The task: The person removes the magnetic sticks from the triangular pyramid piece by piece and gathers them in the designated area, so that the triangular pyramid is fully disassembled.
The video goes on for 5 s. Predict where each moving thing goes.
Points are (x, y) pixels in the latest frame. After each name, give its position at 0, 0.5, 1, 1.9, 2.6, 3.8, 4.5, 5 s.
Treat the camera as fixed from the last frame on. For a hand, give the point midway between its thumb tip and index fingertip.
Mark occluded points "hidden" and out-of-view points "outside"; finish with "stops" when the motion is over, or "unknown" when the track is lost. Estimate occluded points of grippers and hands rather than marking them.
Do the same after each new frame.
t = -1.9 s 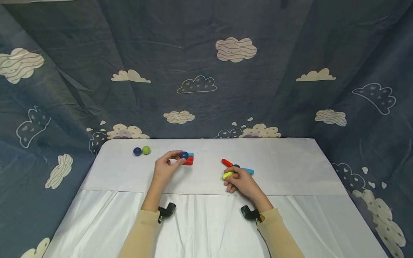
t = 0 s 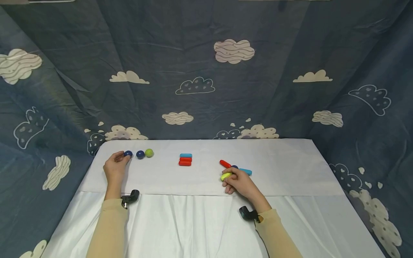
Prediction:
dark blue magnetic ball: (234, 168) (234, 168) (227, 170) (222, 174) (224, 175) (224, 178) stops
red magnetic stick: (225, 164) (225, 164) (216, 171) (213, 178) (214, 179) (214, 180) (189, 167) (183, 167)
light blue magnetic stick: (245, 171) (245, 171) (237, 168) (230, 167) (229, 167) (228, 170) stops
yellow-green magnetic stick: (226, 176) (226, 176) (224, 179) (224, 186) (227, 187) (227, 191) stops
left hand: (133, 153) (132, 151) (199, 168) (216, 178) (217, 178) (218, 178) (193, 165) (187, 166)

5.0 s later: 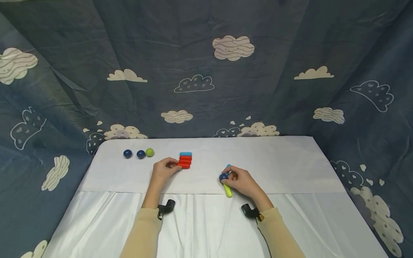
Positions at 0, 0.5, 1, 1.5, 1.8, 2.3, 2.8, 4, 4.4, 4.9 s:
light blue magnetic stick: (227, 168) (225, 168) (216, 169) (207, 178) (208, 178) (210, 180) (202, 176) (184, 170) stops
yellow-green magnetic stick: (228, 189) (229, 189) (228, 188) (228, 178) (229, 178) stops
left hand: (187, 164) (186, 161) (207, 168) (213, 176) (213, 177) (214, 179) (205, 176) (188, 169) (188, 168) (201, 170)

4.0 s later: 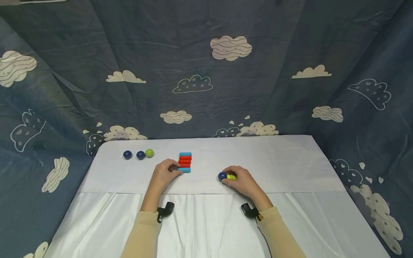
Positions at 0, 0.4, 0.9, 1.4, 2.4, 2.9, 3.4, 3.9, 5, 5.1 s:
dark blue magnetic ball: (222, 176) (222, 177) (221, 174) (214, 176) (208, 174) (208, 174) (210, 175) (207, 171) (131, 155) (129, 156)
yellow-green magnetic stick: (232, 177) (232, 177) (231, 177) (226, 177) (220, 174) (219, 174) (220, 174) (224, 170) stops
left hand: (188, 169) (188, 168) (201, 170) (218, 177) (215, 174) (215, 174) (216, 176) (214, 171) (138, 154) (136, 156)

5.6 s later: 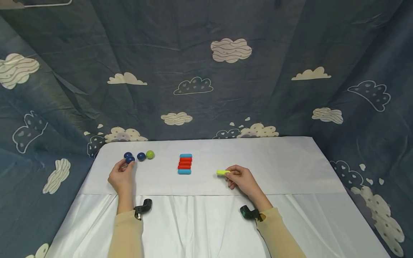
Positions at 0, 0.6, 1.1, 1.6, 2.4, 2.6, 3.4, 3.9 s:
yellow-green magnetic stick: (223, 173) (223, 173) (223, 173) (223, 173) (220, 174) (218, 175) (199, 176) (185, 176)
left hand: (136, 160) (138, 160) (137, 160) (151, 150) (219, 173) (220, 175) (201, 176) (188, 176)
right hand: (231, 172) (231, 172) (231, 172) (231, 173) (228, 174) (226, 175) (209, 177) (195, 176)

